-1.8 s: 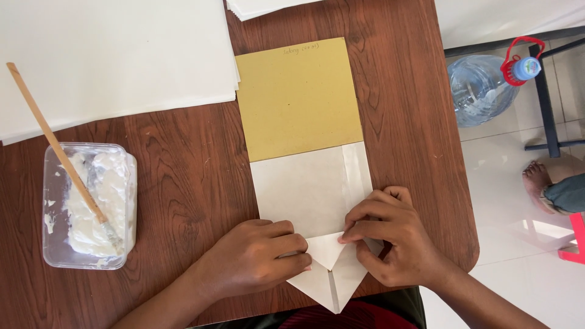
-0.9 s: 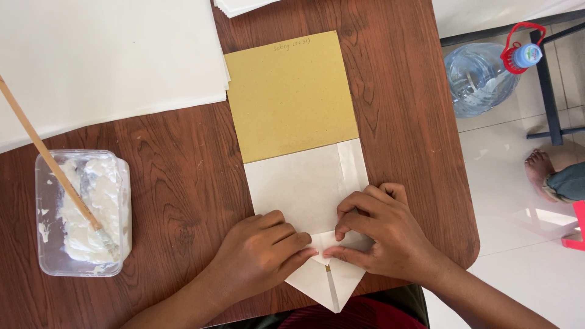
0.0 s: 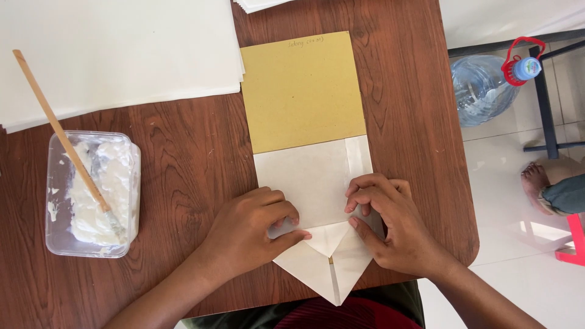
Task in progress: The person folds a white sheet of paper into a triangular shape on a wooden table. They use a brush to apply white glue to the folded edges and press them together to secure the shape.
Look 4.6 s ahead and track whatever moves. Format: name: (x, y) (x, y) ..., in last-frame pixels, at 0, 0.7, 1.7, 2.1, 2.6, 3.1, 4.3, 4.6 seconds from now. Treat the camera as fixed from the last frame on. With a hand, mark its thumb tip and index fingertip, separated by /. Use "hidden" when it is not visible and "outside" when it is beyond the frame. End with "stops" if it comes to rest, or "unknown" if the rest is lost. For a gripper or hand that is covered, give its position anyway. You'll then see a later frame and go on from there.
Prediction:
left hand: (308, 233)/(292, 225) (294, 235)/(288, 221) (294, 237)/(289, 227) (312, 234)/(297, 228) (294, 233)/(300, 223) (292, 245)/(320, 240) (320, 256)/(312, 268) (322, 270)/(322, 257)
right hand: (351, 218)/(350, 215) (325, 240)/(343, 206) (334, 244)/(341, 205) (329, 241)/(341, 203) (346, 221)/(346, 203) (359, 214)/(348, 204) (366, 258)/(356, 255) (361, 264)/(349, 255)

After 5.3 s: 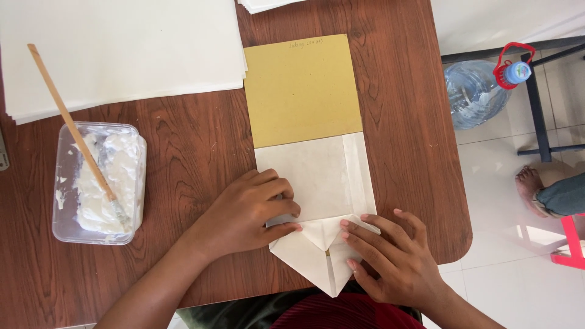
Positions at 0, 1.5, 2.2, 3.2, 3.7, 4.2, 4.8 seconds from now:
white folded paper sleeve: (316, 206) (314, 181) (321, 187) stops
yellow cardboard template: (303, 90) (305, 82) (307, 103) (294, 84) stops
wooden glue brush: (78, 136) (78, 136) (78, 136) (78, 136) (9, 162) outside (8, 155)
clear plastic glue tub: (99, 183) (99, 183) (99, 183) (136, 203) (133, 207) (133, 209) (112, 211)
left hand: (303, 226)/(292, 216) (321, 302)/(308, 243) (307, 313)/(286, 255) (163, 274)/(24, 268) (164, 272)/(28, 267) (163, 272)/(34, 265) (161, 262)/(27, 268)
right hand: (350, 255)/(346, 237) (351, 276)/(327, 251) (391, 285)/(372, 268) (55, 154)/(130, 134) outside outside outside

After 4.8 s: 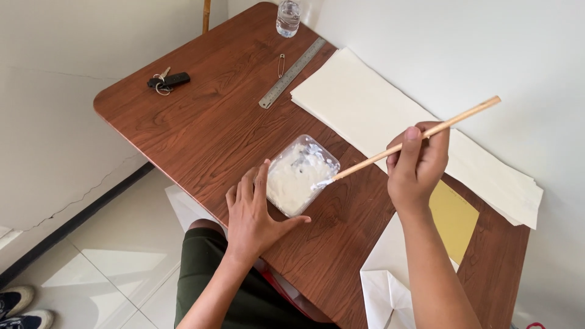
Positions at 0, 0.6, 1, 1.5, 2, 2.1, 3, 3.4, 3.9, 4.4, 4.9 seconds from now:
yellow cardboard template: (452, 219) (452, 219) (452, 219) (455, 217) (451, 206) (449, 206) stops
wooden glue brush: (406, 143) (408, 164) (402, 170) (549, 272) outside outside outside outside outside outside outside
left hand: (308, 224)/(265, 160) (306, 223)/(265, 162) (306, 249)/(273, 174) (372, 295)/(403, 296) (399, 301)/(400, 280) (394, 302)/(400, 281) stops
right hand: (417, 128)/(404, 137) (403, 158)/(394, 160) (387, 157)/(399, 169) (558, 275)/(550, 280) outside outside outside outside outside outside outside

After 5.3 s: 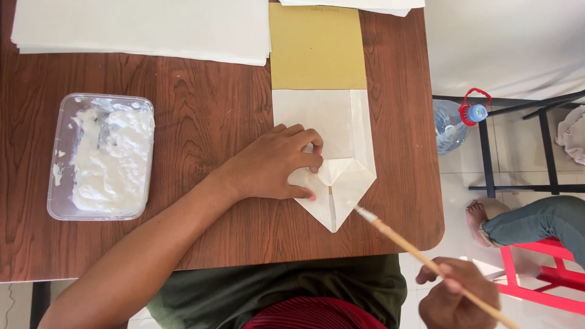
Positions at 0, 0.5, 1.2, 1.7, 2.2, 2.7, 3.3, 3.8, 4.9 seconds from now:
white folded paper sleeve: (325, 152) (326, 153) (326, 152) (325, 152) (328, 152) (331, 164) (338, 179) (328, 181) (320, 198)
yellow cardboard template: (317, 47) (319, 48) (317, 47) (318, 46) (318, 45) (333, 45) (315, 46) (308, 52) (324, 92)
wooden glue brush: (439, 271) (413, 272) (421, 275) (417, 278) (488, 252) outside (76, 85) (86, 102) (86, 102)
left hand: (313, 198)/(310, 174) (313, 199)/(310, 176) (313, 195)/(309, 175) (302, 177)/(306, 175) (303, 172)/(311, 171) (322, 184)/(347, 171) (327, 183)/(332, 176) (316, 179)/(321, 181) (295, 253)/(304, 248)
right hand: (455, 282)/(442, 265) (434, 285)/(422, 273) (442, 281)/(428, 273) (445, 288)/(427, 279) (527, 267)/(500, 248) (104, 6)/(135, 32) (14, 77)/(63, 99) (45, 74)/(117, 76) (345, 256)/(350, 251)

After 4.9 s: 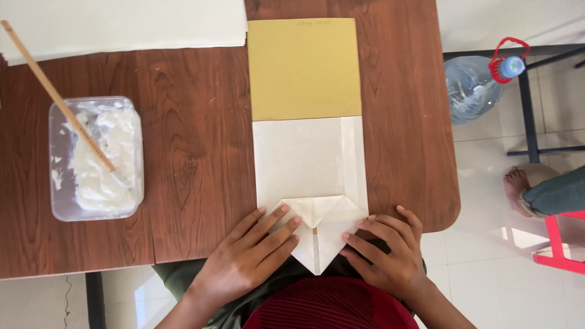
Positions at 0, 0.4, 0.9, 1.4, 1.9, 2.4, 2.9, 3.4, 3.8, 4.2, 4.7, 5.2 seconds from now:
left hand: (284, 244)/(293, 238) (287, 250)/(288, 244) (288, 249)/(290, 249) (293, 249)/(293, 247) (293, 246)/(287, 247) (291, 237)/(286, 239) (304, 233)/(290, 232) (299, 226)/(291, 227) (300, 223)/(290, 227) (281, 215)/(304, 215) (295, 220)/(309, 210) (289, 236)/(307, 216)
right hand: (343, 243)/(347, 237) (346, 235)/(345, 240) (344, 242)/(341, 246) (344, 239)/(342, 243) (340, 242)/(344, 242) (336, 234)/(344, 237) (335, 231)/(343, 231) (326, 225)/(336, 220) (326, 217)/(334, 221) (322, 217)/(344, 192) (317, 212)/(342, 190) (333, 231)/(343, 191)

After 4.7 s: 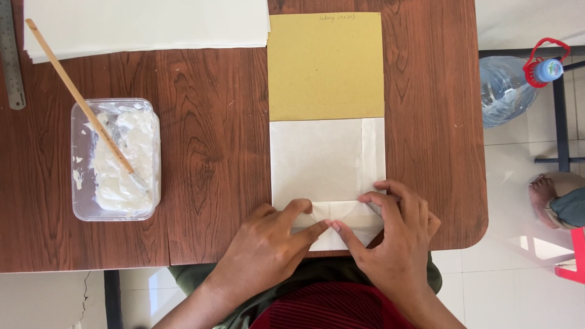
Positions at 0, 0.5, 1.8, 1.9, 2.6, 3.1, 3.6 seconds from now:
left hand: (312, 231)/(327, 221) (305, 246)/(324, 226) (330, 234)/(315, 201) (330, 228)/(313, 201) (319, 223)/(313, 205) (326, 248)/(319, 227) (320, 264)/(318, 252)
right hand: (334, 222)/(361, 201) (350, 242)/(363, 202) (338, 229)/(352, 203) (334, 231)/(355, 202) (331, 227)/(344, 204) (344, 231)/(352, 228) (334, 271)/(353, 252)

